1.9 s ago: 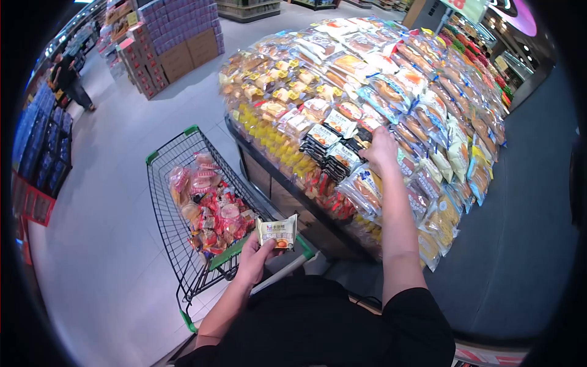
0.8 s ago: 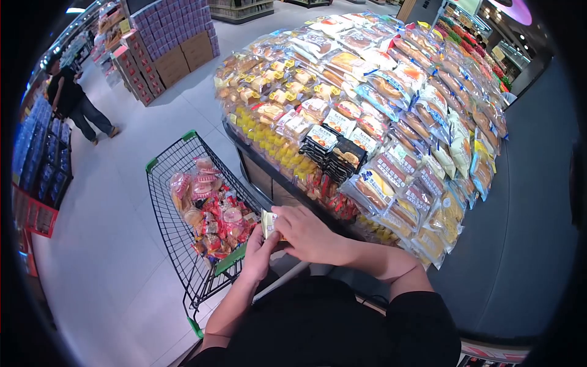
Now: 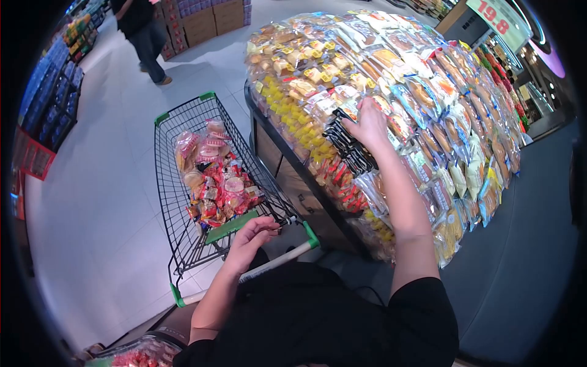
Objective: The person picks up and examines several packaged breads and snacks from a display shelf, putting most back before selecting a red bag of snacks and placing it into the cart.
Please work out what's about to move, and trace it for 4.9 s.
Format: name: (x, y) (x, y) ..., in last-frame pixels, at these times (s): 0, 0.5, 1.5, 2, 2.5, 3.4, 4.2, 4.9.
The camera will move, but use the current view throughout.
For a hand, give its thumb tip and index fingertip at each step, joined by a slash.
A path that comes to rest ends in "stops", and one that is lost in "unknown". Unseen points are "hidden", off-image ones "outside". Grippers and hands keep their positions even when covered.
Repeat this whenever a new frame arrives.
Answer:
black wire shopping cart with green trim: (218, 188) (218, 188) (216, 179) stops
cream and black pastry packet: (351, 115) (369, 119) stops
small orange snack packet: (273, 229) (192, 209) stops
clear-wrapped layered cake: hidden (228, 184) (243, 183) (235, 184) (271, 184) (326, 93) (323, 95) (329, 105)
left hand: (266, 232)/(271, 219) (204, 214)/(204, 213) (244, 188)/(244, 184) (242, 194)/(238, 181) (255, 217)/(264, 208) (228, 254)/(217, 239) (199, 237)/(194, 229) (234, 203)/(228, 200)
right hand: (347, 121)/(362, 107) (285, 193)/(290, 179) (284, 239)/(285, 236) (270, 221)/(269, 206) (282, 193)/(285, 179) (322, 102)/(337, 94) (298, 101)/(311, 83) (283, 236)/(279, 231)

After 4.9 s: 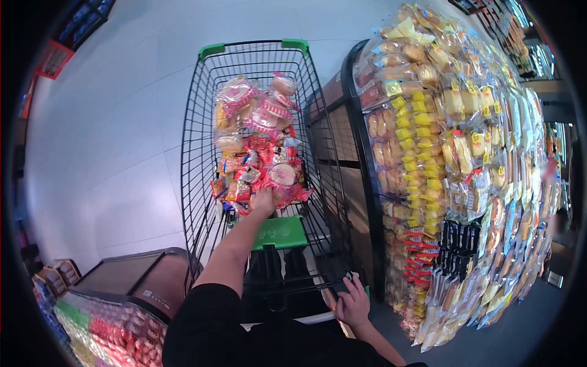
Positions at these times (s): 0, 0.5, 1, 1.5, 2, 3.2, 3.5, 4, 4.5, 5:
red snack packet with round biscuit: (263, 196) (302, 207) (328, 298) (355, 305) (363, 315) (322, 287) (280, 239) (279, 231) (280, 232) (275, 224)
left hand: (277, 200)/(269, 191) (292, 214)/(298, 209) (310, 303)/(325, 308) (325, 306)/(332, 301) (262, 274)/(253, 261) (320, 286)/(322, 273) (280, 234)/(281, 228) (280, 226)/(278, 219) (281, 227)/(278, 221) (277, 222)/(272, 214)
right hand: (342, 298)/(341, 293) (345, 296)/(345, 292) (347, 302)/(357, 284) (360, 311)/(359, 295) (367, 317)/(367, 299) (383, 318)/(393, 300) (456, 329)/(460, 328) (457, 323)/(459, 322) (439, 329)/(444, 329) (443, 328)/(445, 333)

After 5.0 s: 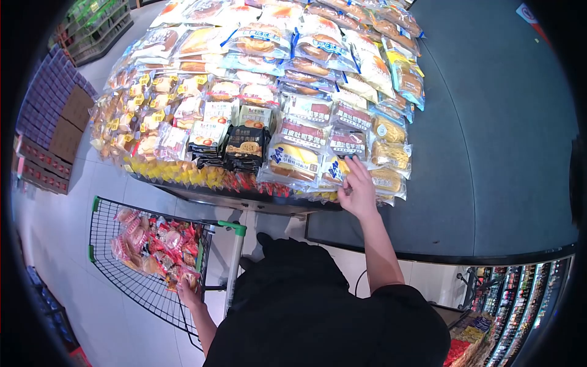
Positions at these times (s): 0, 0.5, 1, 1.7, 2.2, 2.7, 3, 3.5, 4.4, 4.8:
pink-striped rice cracker pack: (139, 236) (139, 236) (139, 236) (139, 236) (139, 236) (139, 236) (139, 236) (139, 236) (128, 232) (128, 228)
left hand: (182, 278)/(183, 276) (182, 278)/(182, 277) (181, 279)/(181, 277) (180, 279)/(181, 277) (180, 279)/(181, 277) (182, 277)/(183, 275) (179, 284)/(172, 283) (167, 272)/(163, 270) (120, 236)/(123, 233) (121, 237)/(128, 233)
right hand: (346, 184)/(353, 184) (333, 187)/(332, 156) (331, 195)/(331, 156) (322, 193)/(344, 160) (294, 192)/(300, 165) (227, 263)/(217, 255) (225, 268)/(232, 262) (225, 261)/(232, 259) (227, 260)/(230, 259) (230, 261)/(233, 260)

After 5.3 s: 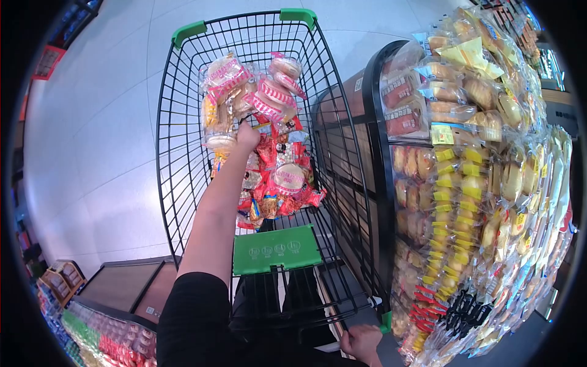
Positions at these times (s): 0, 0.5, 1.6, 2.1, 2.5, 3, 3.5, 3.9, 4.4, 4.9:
black wire shopping cart with green trim: (263, 171) (264, 168) (295, 223) (314, 266) (314, 266) (314, 266) (314, 266) (314, 266) (314, 266) (281, 230)
cream and black pastry packet: hidden hidden (318, 203) outside (509, 317) (507, 285) stops
left hand: (253, 128)/(247, 121) (243, 114)/(241, 118) (305, 231)/(299, 235) outside (461, 363)/(483, 355) (464, 337)/(487, 328) (479, 336)/(500, 326) (487, 320)/(505, 305) (422, 352)/(436, 347) (236, 221)/(232, 215)
right hand: (347, 333)/(353, 339) (347, 330)/(352, 337) (354, 341)/(364, 336) outside (496, 340)/(513, 327) (499, 307)/(516, 290) (490, 332)/(505, 314) (459, 338)/(483, 319) outside (352, 331)/(360, 333)

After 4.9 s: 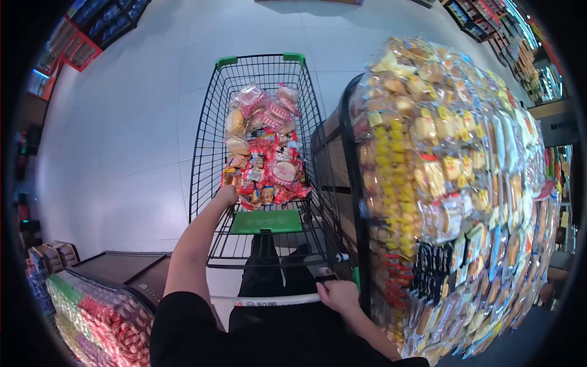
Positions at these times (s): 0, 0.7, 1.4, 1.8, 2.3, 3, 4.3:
black wire shopping cart with green trim: (264, 170) (260, 148) (258, 152) (258, 150) (261, 149) (263, 147) (268, 140)
round rice cracker pack: (283, 172) (283, 172) (298, 164) stops
left hand: (237, 199)/(234, 195) (247, 185)/(249, 185) (260, 180)/(263, 178) (243, 173)/(243, 168) (235, 182)/(234, 182) (245, 149)/(238, 139) (259, 111)/(258, 109)

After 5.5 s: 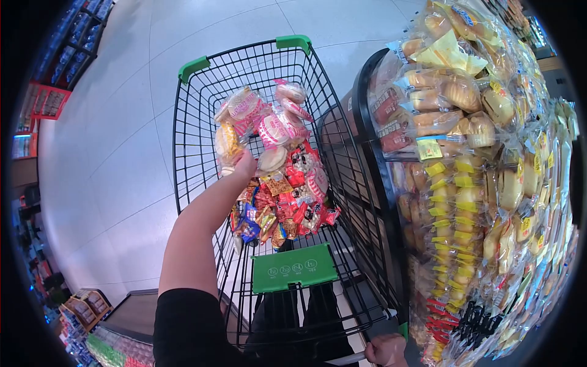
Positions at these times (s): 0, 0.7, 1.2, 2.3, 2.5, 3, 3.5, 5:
black wire shopping cart with green trim: (278, 191) (280, 186) (287, 208) outside outside outside outside (297, 338)
cream and black pastry packet: hidden (248, 139) (267, 159) outside outside (509, 327) stops
left hand: (245, 169)/(241, 164) (247, 150)/(245, 148) (267, 158)/(267, 154) outside outside/(483, 366) (474, 363)/(478, 354) (384, 359)/(391, 351) outside
right hand: (370, 344)/(374, 346) (371, 345)/(375, 348) (369, 345)/(377, 348) outside unknown

